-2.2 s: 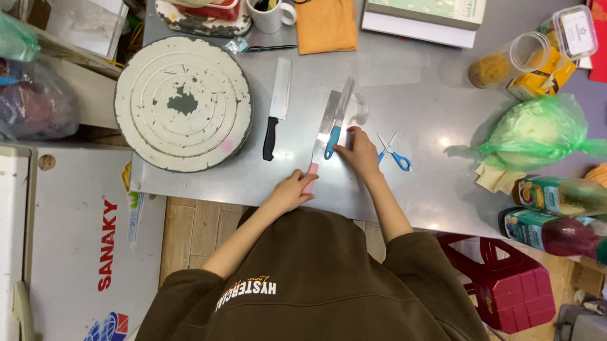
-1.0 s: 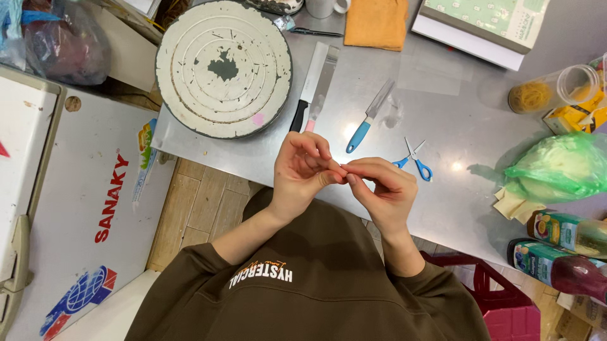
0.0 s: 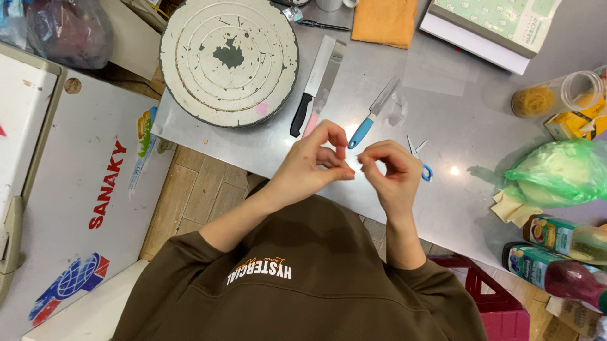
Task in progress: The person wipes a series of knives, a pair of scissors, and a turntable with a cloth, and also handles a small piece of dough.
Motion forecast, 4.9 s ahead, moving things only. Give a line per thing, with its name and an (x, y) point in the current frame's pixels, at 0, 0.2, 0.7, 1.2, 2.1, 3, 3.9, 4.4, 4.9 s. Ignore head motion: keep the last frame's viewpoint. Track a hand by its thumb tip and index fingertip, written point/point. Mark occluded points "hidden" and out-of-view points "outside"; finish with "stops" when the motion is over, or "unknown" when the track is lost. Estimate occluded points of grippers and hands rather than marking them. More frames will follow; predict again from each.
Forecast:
orange wiping cloth: (384, 21) (384, 21) (384, 21) (384, 21) (384, 21) (384, 21) (384, 21) (407, 26) (405, 24)
black pen: (323, 26) (323, 26) (323, 26) (323, 26) (323, 26) (308, 33) (335, 36) stops
left hand: (347, 176)/(340, 150) (344, 162)/(330, 140) (342, 159)/(319, 147) (357, 171)/(346, 157) (312, 148)/(299, 149) (339, 143)/(343, 140) (251, 101)/(259, 89) (222, 95)/(232, 89) (245, 92)/(256, 86)
right hand: (364, 158)/(365, 158) (378, 156)/(377, 152) (356, 159)/(353, 153) (359, 150)/(362, 149) (395, 35)/(392, 26) (320, 48)/(317, 38) outside (386, 44)/(386, 43) (382, 43)/(385, 40)

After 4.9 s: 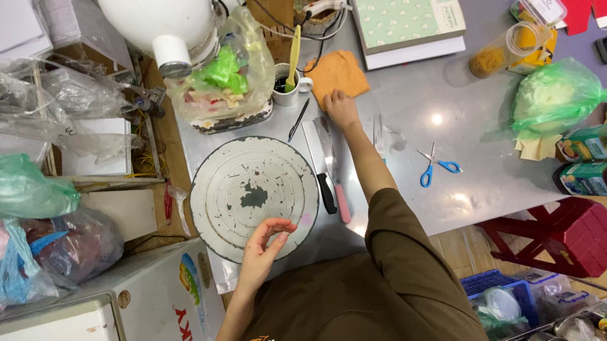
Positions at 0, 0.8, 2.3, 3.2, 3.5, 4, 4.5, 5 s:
pink-handled long spatula: (333, 170) (333, 170) (333, 170) (333, 170) (333, 170) (337, 172) (352, 199) (365, 234)
orange wiping cloth: (338, 78) (330, 195) (417, 186) (417, 198) (358, 263) (329, 264) (359, 213) (317, 205)
left hand: (284, 235)/(288, 223) (311, 200)/(327, 179) (421, 203)/(421, 194) (372, 212)/(392, 189) (337, 258)/(348, 232) (316, 267)/(323, 244) (358, 210)/(358, 202) (319, 201)/(314, 195)
right hand: (329, 100)/(330, 97) (344, 223)/(338, 199) (460, 173)/(412, 152) (440, 216)/(398, 184) (363, 187)/(354, 171) (343, 198)/(346, 177) (381, 224)/(382, 222) (393, 252)/(396, 242)

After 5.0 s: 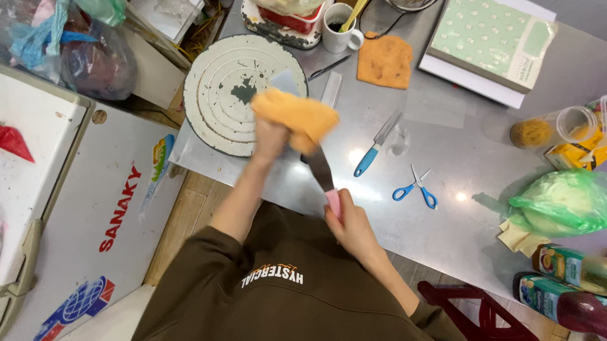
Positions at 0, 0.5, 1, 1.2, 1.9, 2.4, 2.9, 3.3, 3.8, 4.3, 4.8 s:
pink-handled long spatula: (312, 152) (341, 148) (287, 160) (346, 157) (336, 118) stops
blue-handled small spatula: (377, 144) (377, 144) (377, 144) (377, 144) (382, 130) (333, 138) (358, 168) (342, 140) (306, 145) (369, 155) (358, 147)
orange wiping cloth: (296, 117) (253, 120) (236, 106) (167, 99) (269, 164) (329, 151) (247, 87) (299, 143) (295, 120) (268, 91) (328, 159)
left hand: (300, 117)/(301, 110) (258, 118)/(262, 106) (216, 90)/(220, 78) (129, 84)/(145, 66) (260, 164)/(277, 155) (332, 156)/(332, 146) (249, 88)/(253, 79) (273, 137)/(307, 128) (300, 118)/(298, 110) (247, 89)/(270, 77) (330, 160)/(345, 156)
right hand: (327, 202)/(336, 197) (340, 210)/(346, 210) (326, 212)/(329, 201) (348, 201)/(354, 183) (363, 159)/(381, 154) (332, 179)/(339, 176) (353, 206)/(356, 207) (344, 185)/(346, 185) (308, 186)/(319, 182) (366, 184)/(374, 179) (362, 164)/(368, 143)

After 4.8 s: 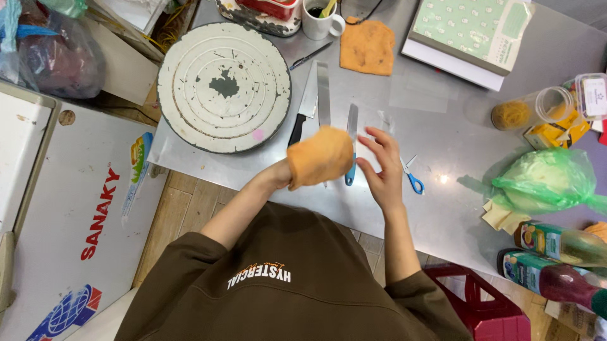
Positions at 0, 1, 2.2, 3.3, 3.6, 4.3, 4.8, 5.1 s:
orange wiping cloth: (321, 157) (327, 160) (350, 151) (319, 172) (353, 61) (360, 54) stops
beige paper napkin: (504, 217) (504, 217) (504, 217) (504, 217) (504, 217) (493, 214) (489, 211) (443, 203)
left hand: (323, 159)/(338, 153) (295, 137)/(319, 142) (281, 113)/(323, 124) (298, 142)/(317, 148) (325, 54)/(319, 42) (300, 136)/(306, 132) (311, 146)/(317, 144) (326, 147)/(332, 145)
right hand: (356, 162)/(361, 140) (359, 176)/(368, 172) (431, 134)/(428, 131) (344, 169)/(342, 165) (388, 123)/(396, 107) (457, 207)/(480, 207) (459, 211)/(477, 204) (423, 211)/(428, 200)

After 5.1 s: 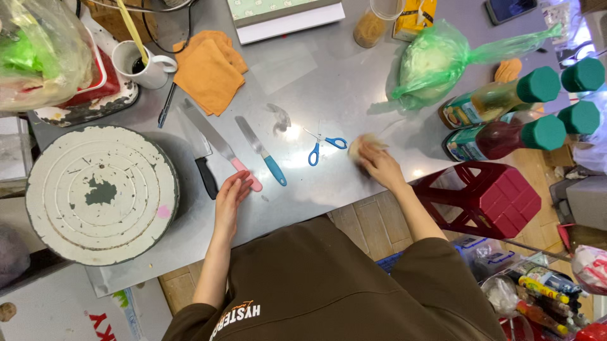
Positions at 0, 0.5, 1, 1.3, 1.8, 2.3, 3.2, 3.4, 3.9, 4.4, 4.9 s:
beige paper napkin: (366, 149) (369, 151) (369, 151) (368, 146) (371, 147) (349, 138) (419, 102) (414, 95) (385, 123) (346, 167) (266, 193)
green plastic bag with white contents: (433, 63) (446, 59) (484, 48) (474, 55) stops
left hand: (237, 181)/(244, 173) (230, 180)/(237, 172) (239, 169)/(246, 164) (253, 168)/(260, 163) (250, 187)/(257, 180) (257, 188)/(264, 182) (268, 187)/(272, 180) (272, 185)/(276, 178) (276, 190)/(280, 182) (268, 201)/(273, 192) (258, 201)/(253, 190)
right hand: (363, 161)/(361, 148) (473, 55)/(476, 57) (485, 53)/(504, 54) (363, 158)/(373, 139) (357, 164)/(364, 149) (347, 147)/(349, 144) (411, 116)/(420, 101) (408, 112)/(415, 94) (380, 144)/(387, 123) (353, 177)/(346, 164) (273, 194)/(269, 180)

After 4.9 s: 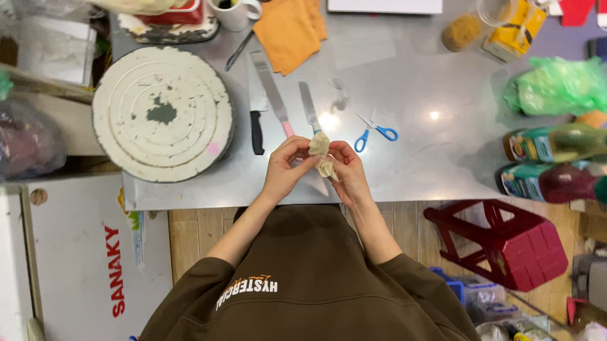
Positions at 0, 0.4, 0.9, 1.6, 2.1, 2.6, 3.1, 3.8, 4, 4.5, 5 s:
pink-handled long spatula: (278, 106) (278, 106) (278, 106) (261, 103) (240, 106) stops
blue-handled small spatula: (311, 116) (311, 116) (311, 116) (311, 116) (311, 116) (311, 116) (317, 118) (272, 143) (278, 145) (236, 117) (226, 97)
beige paper napkin: (322, 155) (293, 156) outside outside outside outside outside outside hidden hidden hidden
black-handled knife: (256, 106) (256, 106) (256, 106) (244, 98) (217, 82) (217, 82) (217, 82) (217, 82) (217, 82) (217, 82) hidden
clear plastic scrap: (339, 94) (339, 94) (339, 94) (339, 94) (339, 94) (358, 95) (380, 107) (200, 14) hidden hidden hidden
left hand: (317, 159)/(316, 148) (280, 166)/(289, 153) (206, 171)/(204, 157) (184, 129)/(187, 115) (202, 140)/(207, 130) (228, 141)/(234, 129) (305, 149)/(309, 135) (270, 166)/(267, 160) (268, 178)/(266, 165) (180, 160)/(196, 114) (182, 139)/(174, 109)
right hand: (327, 159)/(327, 145) (306, 153)/(294, 148) outside (257, 147)/(260, 120) (308, 111)/(323, 92) (339, 103)/(357, 78) (376, 110)/(380, 88) (212, 19)/(194, 0) outside (221, 127)/(216, 118) (195, 144)/(194, 123)

